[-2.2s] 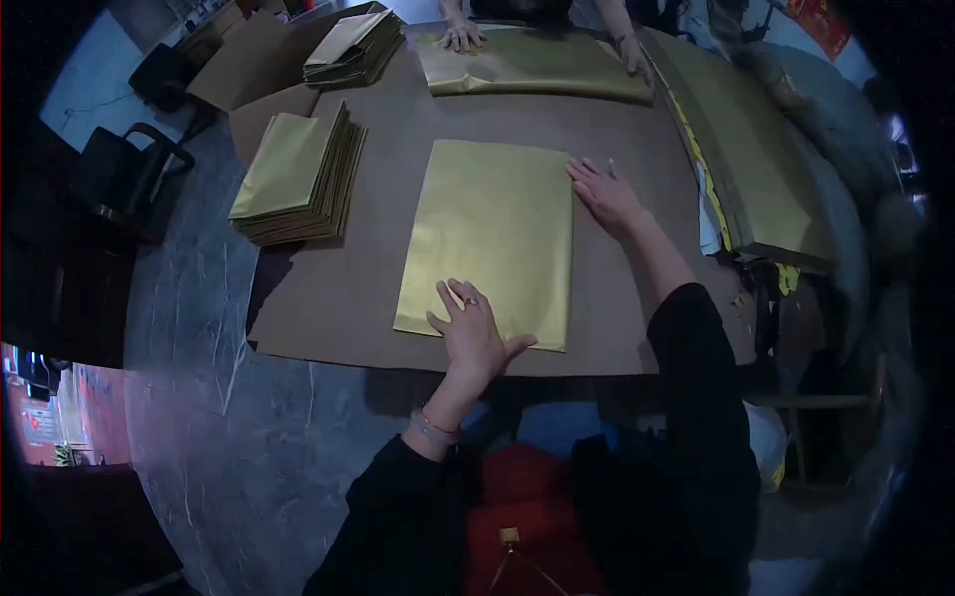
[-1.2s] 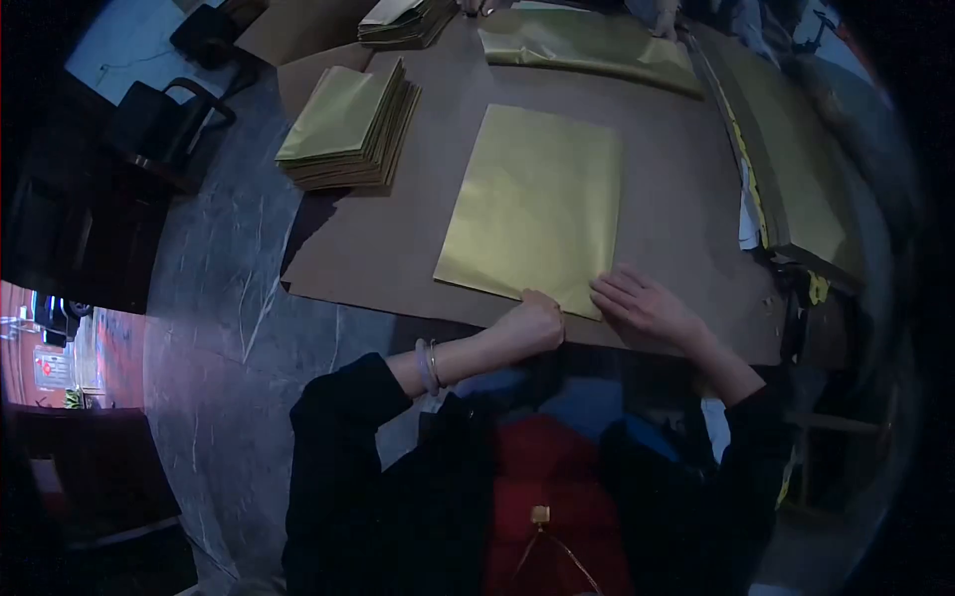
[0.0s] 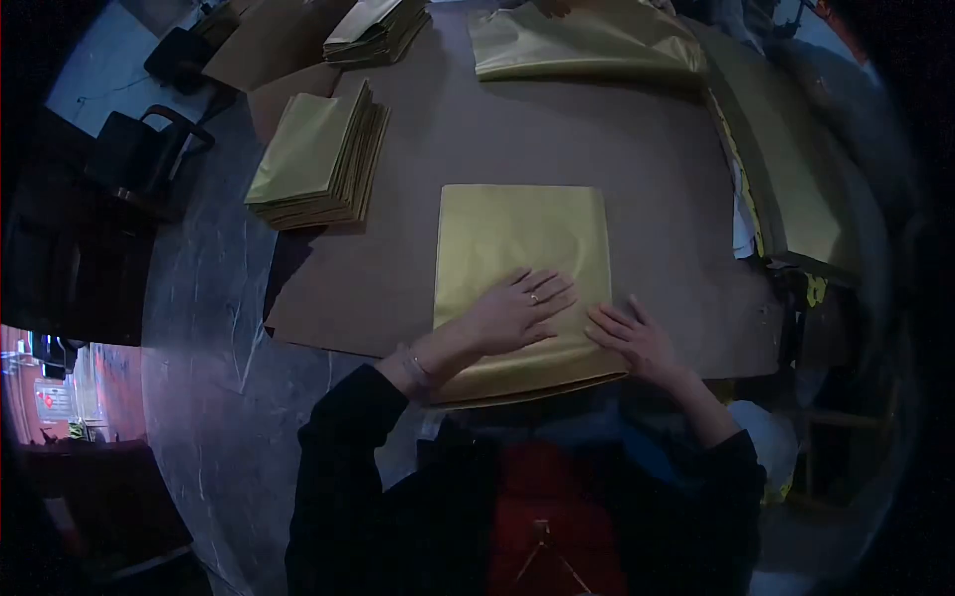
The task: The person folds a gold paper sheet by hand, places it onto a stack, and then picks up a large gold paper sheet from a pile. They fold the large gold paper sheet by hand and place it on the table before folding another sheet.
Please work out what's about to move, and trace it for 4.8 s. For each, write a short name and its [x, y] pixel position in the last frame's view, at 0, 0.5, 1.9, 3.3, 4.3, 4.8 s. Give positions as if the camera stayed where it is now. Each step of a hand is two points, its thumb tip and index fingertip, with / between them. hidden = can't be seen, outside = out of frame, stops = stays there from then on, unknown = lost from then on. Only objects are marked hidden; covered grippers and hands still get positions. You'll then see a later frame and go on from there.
folded gold paper sheet: [522, 286] [526, 285] [522, 239] stops
left hand: [554, 335]/[569, 295] [531, 313]/[542, 279] [445, 271]/[434, 268] [484, 269]/[468, 236] [503, 293]/[465, 234] [501, 290]/[465, 235]
right hand: [613, 355]/[589, 326] [613, 347]/[592, 325] [599, 245]/[610, 262] [494, 296]/[496, 257] [521, 316]/[520, 280] [594, 272]/[597, 239]

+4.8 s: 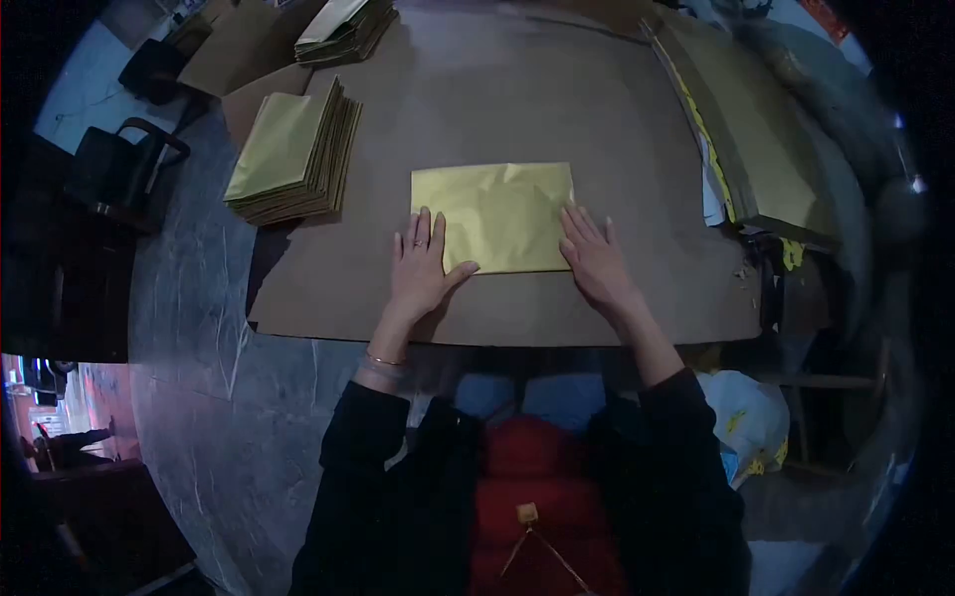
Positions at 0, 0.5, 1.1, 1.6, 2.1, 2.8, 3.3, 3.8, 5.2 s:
folded gold paper sheet: [492, 219] [496, 219] [492, 219] [499, 216] [496, 217] [495, 212] [495, 220] [494, 218] [277, 135]
left hand: [475, 267]/[437, 217] [488, 247]/[447, 208] [548, 200]/[535, 169] [475, 190]/[440, 165] [474, 195]/[432, 171] [498, 229]/[487, 197] [488, 234]/[480, 203] [480, 228]/[457, 195] [234, 168]/[237, 174]
right hand: [565, 244]/[566, 212] [553, 203]/[561, 174] [557, 203]/[560, 174] [561, 203]/[562, 174] [526, 194]/[530, 166] [551, 188]/[563, 164] [488, 216]/[493, 192] [557, 208]/[571, 186] [526, 294]/[522, 293]

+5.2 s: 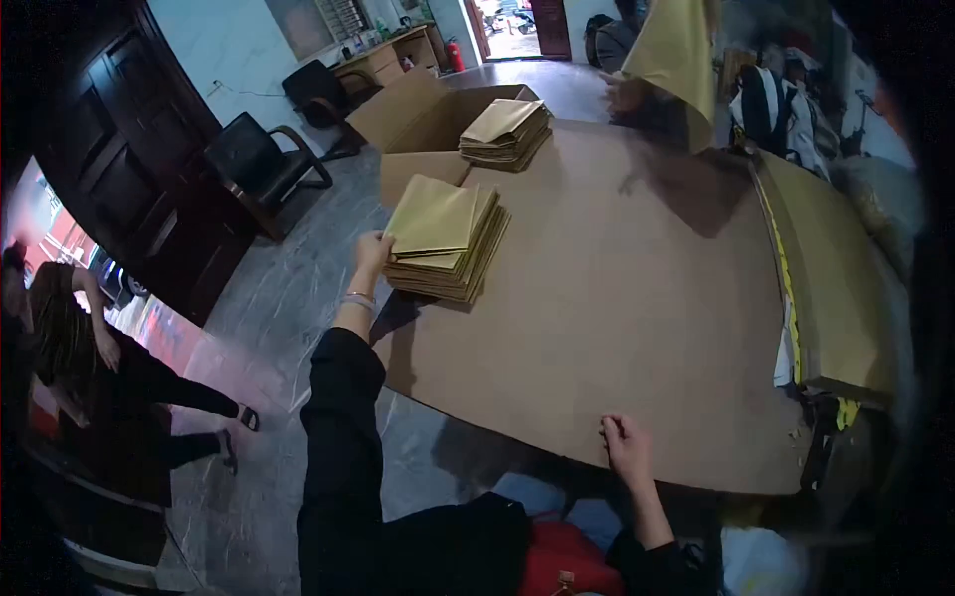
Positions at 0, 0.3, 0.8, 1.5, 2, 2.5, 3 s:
large gold paper sheet: [833, 265] [833, 265] [833, 265] [833, 265] [846, 290] stops
left hand: [393, 231]/[392, 236] [382, 219]/[387, 224] [390, 237]/[381, 240] [740, 357]/[755, 344] [814, 348]/[829, 344] [825, 342]/[825, 340] [827, 334]/[821, 338]
right hand: [608, 421]/[604, 419] [605, 422]/[603, 418] [606, 422]/[604, 419] [824, 376]/[832, 364] [830, 380]/[834, 365] [839, 369]/[840, 366] [838, 370]/[844, 359]

